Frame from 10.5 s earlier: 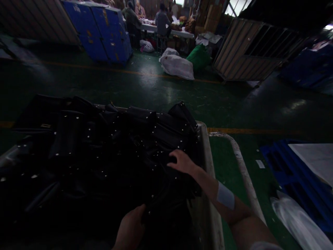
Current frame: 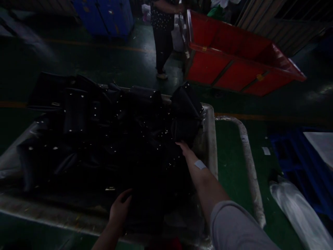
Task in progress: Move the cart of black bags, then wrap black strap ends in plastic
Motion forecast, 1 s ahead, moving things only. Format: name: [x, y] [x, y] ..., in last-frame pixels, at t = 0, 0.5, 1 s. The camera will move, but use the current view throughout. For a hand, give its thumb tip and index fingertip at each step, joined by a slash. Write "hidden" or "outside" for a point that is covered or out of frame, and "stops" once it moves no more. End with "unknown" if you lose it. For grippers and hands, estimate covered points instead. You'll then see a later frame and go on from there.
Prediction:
bunch of black handbags: [145, 205] [152, 203] [149, 199]
left hand: [131, 196]/[131, 191] [140, 186]/[141, 186] [136, 205]/[135, 206]
right hand: [174, 142]/[174, 143] [143, 187]/[145, 188] [186, 175]/[190, 168]

